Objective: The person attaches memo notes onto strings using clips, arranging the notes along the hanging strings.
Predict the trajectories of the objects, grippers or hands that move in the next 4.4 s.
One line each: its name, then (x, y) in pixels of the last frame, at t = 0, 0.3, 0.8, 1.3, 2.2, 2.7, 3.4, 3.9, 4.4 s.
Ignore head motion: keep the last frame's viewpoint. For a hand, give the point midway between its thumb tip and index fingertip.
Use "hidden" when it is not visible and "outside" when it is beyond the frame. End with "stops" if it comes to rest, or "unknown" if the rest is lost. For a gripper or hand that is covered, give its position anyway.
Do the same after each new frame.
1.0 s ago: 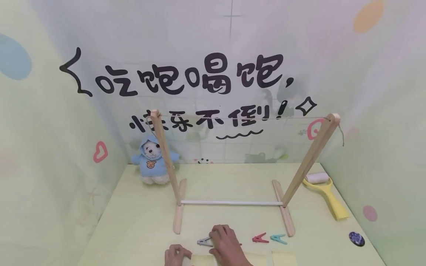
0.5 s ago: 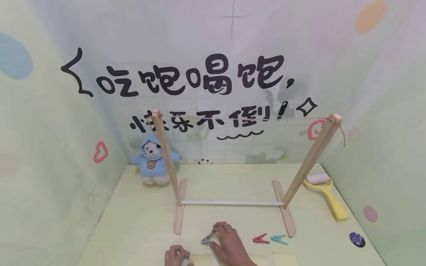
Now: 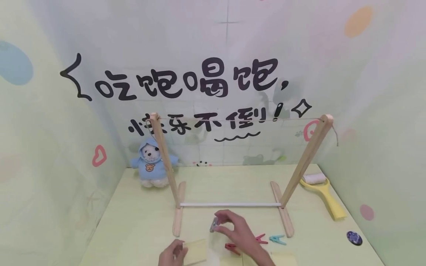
gray clip: (214, 225) (215, 194) (218, 137) (214, 112) (203, 116) (200, 118) stops
yellow memo note: (195, 252) (198, 207) (208, 158) (211, 137) (204, 132) (203, 134) (203, 133) stops
left hand: (188, 243) (189, 205) (198, 154) (201, 129) (194, 126) (193, 130) (194, 133) (200, 156) (216, 245)
right hand: (214, 224) (218, 197) (222, 135) (216, 105) (203, 111) (199, 115) (253, 160) (302, 207) (306, 221)

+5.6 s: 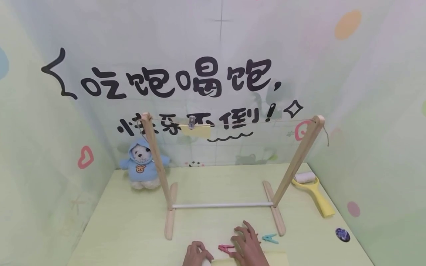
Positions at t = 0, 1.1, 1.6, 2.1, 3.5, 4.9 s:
red clip: (226, 249) (235, 236) (253, 193) (252, 134) (224, 123) (221, 124)
yellow memo note: (224, 262) (223, 258) (225, 210) (230, 153) (227, 139) (223, 139)
left hand: outside (214, 259) (217, 203) (219, 147) (216, 135) (237, 244)
right hand: (230, 250) (237, 234) (258, 195) (259, 131) (225, 118) (314, 232)

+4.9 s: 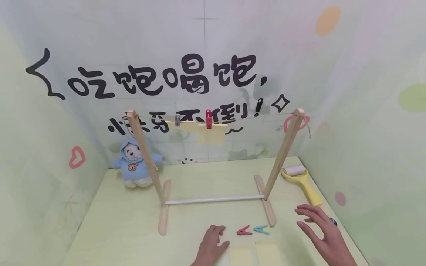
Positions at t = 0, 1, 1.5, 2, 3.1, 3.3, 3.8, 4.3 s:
red clip: (244, 231) (244, 231) (244, 231) (251, 222) (259, 178) (260, 153) (247, 111) (243, 117)
yellow memo note: (240, 256) (240, 255) (238, 251) (235, 247) (234, 184) (237, 161) (242, 138) (242, 133)
left hand: (229, 236) (238, 254) (233, 251) (228, 247) (226, 182) (228, 159) (235, 137) (233, 133)
right hand: (300, 221) (248, 235) (249, 234) (252, 221) (264, 178) (267, 152) (249, 107) (244, 113)

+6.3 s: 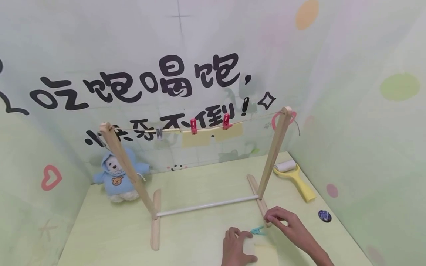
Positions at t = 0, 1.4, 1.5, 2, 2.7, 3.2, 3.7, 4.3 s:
turquoise clip: (257, 231) (257, 231) (258, 229) (259, 224) (273, 205) (280, 145) (267, 106) (263, 113)
yellow memo note: (266, 255) (265, 250) (265, 250) (264, 250) (259, 227) (261, 158) (262, 136) (262, 132)
right hand: (268, 221) (261, 231) (262, 232) (264, 223) (276, 204) (285, 142) (270, 100) (265, 109)

